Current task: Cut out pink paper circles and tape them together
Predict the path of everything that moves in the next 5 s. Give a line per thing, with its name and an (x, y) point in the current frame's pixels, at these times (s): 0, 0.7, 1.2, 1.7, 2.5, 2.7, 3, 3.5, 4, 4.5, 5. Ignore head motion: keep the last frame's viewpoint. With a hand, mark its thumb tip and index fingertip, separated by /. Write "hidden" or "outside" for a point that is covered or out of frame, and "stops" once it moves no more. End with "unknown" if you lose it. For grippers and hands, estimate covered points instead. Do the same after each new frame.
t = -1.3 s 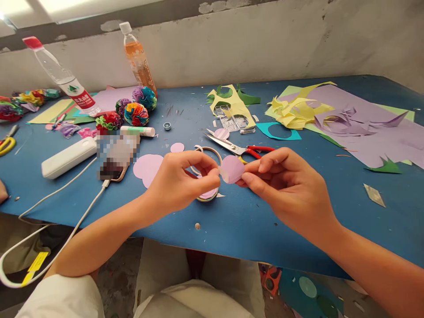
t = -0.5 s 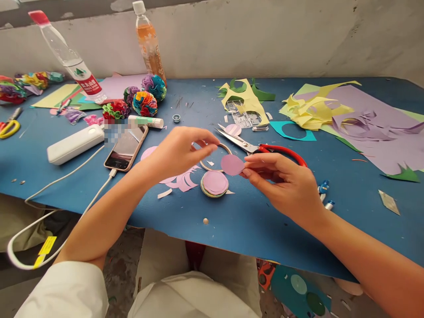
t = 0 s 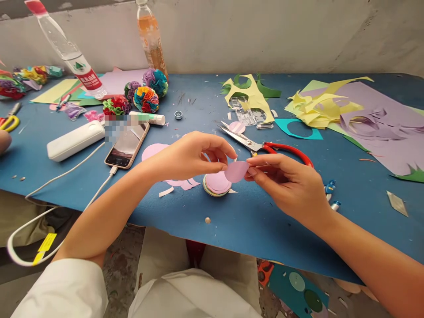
pink paper circle: (237, 171) (231, 178) (220, 178) (218, 179) (222, 179) (223, 180) (222, 186) (220, 196) stops
pink paper circle: (190, 139) (190, 139) (190, 139) (190, 139) (190, 139) (190, 139) (190, 139) (199, 142) (210, 146) (225, 152) (227, 169)
left hand: (224, 166)/(234, 161) (219, 175)/(221, 180) (208, 183)/(207, 186) (207, 188)/(207, 188) (211, 190)/(223, 185) (209, 195)/(227, 185) (204, 199)/(232, 190) (203, 153)/(203, 149) (192, 140)/(195, 142) (217, 149)/(217, 142) (228, 167)/(228, 169)
right hand: (249, 169)/(244, 163) (245, 179)/(234, 179) (237, 187)/(225, 191) (235, 187)/(224, 192) (235, 185)/(223, 186) (238, 179)/(227, 178) (248, 159)/(249, 166) (251, 156)/(250, 164) (246, 161)/(239, 157) (228, 159)/(227, 160) (230, 172)/(225, 174)

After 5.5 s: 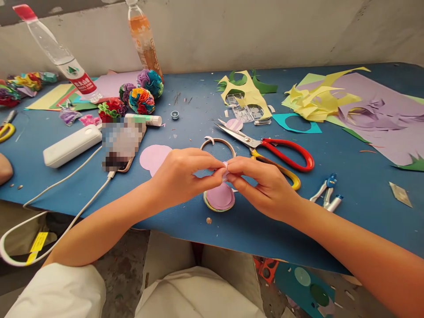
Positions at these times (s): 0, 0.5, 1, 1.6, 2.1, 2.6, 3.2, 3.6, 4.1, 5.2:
pink paper circle: (225, 171) (225, 172) (225, 173) (225, 172) (226, 153) (224, 152) (226, 160) (226, 165) (226, 165) (221, 164)
left hand: (225, 169)/(224, 172) (226, 170)/(225, 174) (224, 169)/(225, 174) (223, 170)/(224, 173) (186, 138)/(184, 143) (225, 166)/(219, 169) (221, 166)/(220, 170) (221, 168)/(218, 175) (222, 169)/(221, 172) (219, 157)/(218, 153)
right hand: (229, 176)/(223, 179) (229, 177)/(223, 181) (229, 176)/(223, 181) (226, 177)/(221, 180) (232, 155)/(230, 158) (227, 162)/(224, 163) (225, 166)/(222, 168) (224, 169)/(221, 170) stops

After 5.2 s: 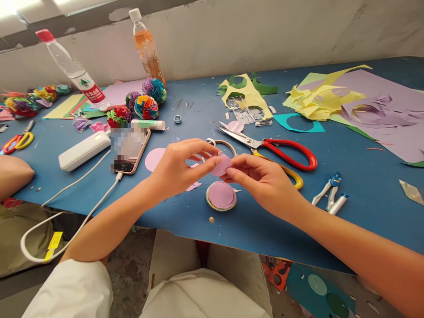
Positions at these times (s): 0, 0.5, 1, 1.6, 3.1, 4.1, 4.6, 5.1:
pink paper circle: (221, 164) (220, 173) (221, 176) (225, 173) (226, 162) (220, 166) (228, 173) (225, 193)
white tape backing strip: hidden hidden hidden hidden (202, 144) (198, 131) stops
left hand: (218, 158)/(218, 155) (227, 165)/(220, 165) (221, 165)/(222, 168) (224, 169)/(223, 173) (197, 140)/(196, 147) (222, 155)/(216, 161) (218, 167)/(224, 170) (210, 198)/(215, 201)
right hand: (224, 170)/(222, 170) (227, 168)/(225, 172) (225, 171)/(222, 174) (226, 170)/(223, 172) (231, 159)/(231, 161) (233, 163)/(226, 163) (237, 172)/(229, 179) (253, 198)/(233, 204)

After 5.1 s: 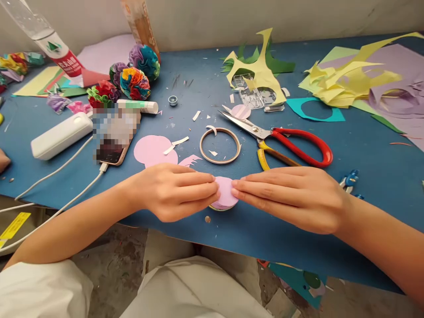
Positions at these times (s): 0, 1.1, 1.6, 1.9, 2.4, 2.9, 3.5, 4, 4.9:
pink paper circle: (241, 112) (241, 112) (241, 112) (242, 111) (250, 92) (251, 142) (243, 144) (244, 153) (243, 163)
right hand: (259, 199)/(235, 206) (245, 199)/(226, 205) (268, 138)/(251, 141) (246, 111)/(244, 103) (256, 94)/(262, 75) (248, 155)/(254, 137) (256, 145)/(255, 129) (250, 157)/(251, 153) (246, 163)/(241, 160)

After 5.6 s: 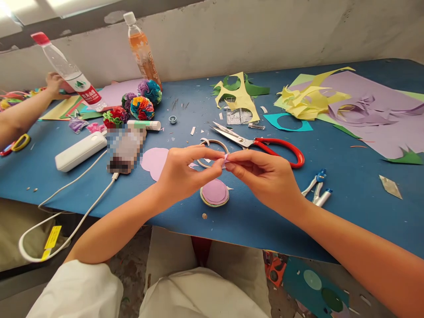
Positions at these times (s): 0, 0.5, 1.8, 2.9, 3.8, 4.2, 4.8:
pink paper circle: (225, 162) (224, 161) (221, 163) (236, 141) (219, 169) (220, 173) (222, 177)
left hand: (222, 160)/(226, 160) (217, 157)/(219, 160) (217, 158)/(217, 161) (219, 150)/(212, 155) (222, 161)/(221, 166) (221, 166)/(221, 171) (227, 172)/(230, 176)
right hand: (225, 165)/(222, 161) (225, 162)/(223, 160) (225, 166)/(219, 163) (238, 143)/(243, 143) (227, 165)/(226, 166) (230, 169)/(224, 173) (231, 172)/(223, 177)

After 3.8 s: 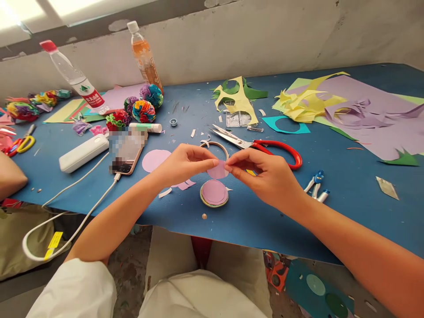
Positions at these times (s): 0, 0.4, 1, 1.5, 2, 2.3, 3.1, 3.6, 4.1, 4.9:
pink paper circle: (218, 170) (219, 174) (221, 178) (221, 179) (219, 161) (218, 159) (225, 161) (216, 188) stops
left hand: (221, 162)/(220, 167) (220, 167)/(220, 172) (225, 173)/(229, 176) (227, 173)/(228, 176) (217, 154)/(214, 159) (217, 153)/(214, 156) (220, 152)/(219, 155) (210, 193)/(213, 200) (206, 200)/(212, 211) (207, 201)/(215, 212)
right hand: (226, 166)/(225, 167) (229, 170)/(223, 174) (229, 173)/(222, 177) (232, 170)/(232, 180) (248, 149)/(249, 157) (243, 146)/(248, 153) (232, 163)/(233, 163) (232, 192)/(220, 196) (237, 188)/(224, 206) (242, 187)/(228, 203)

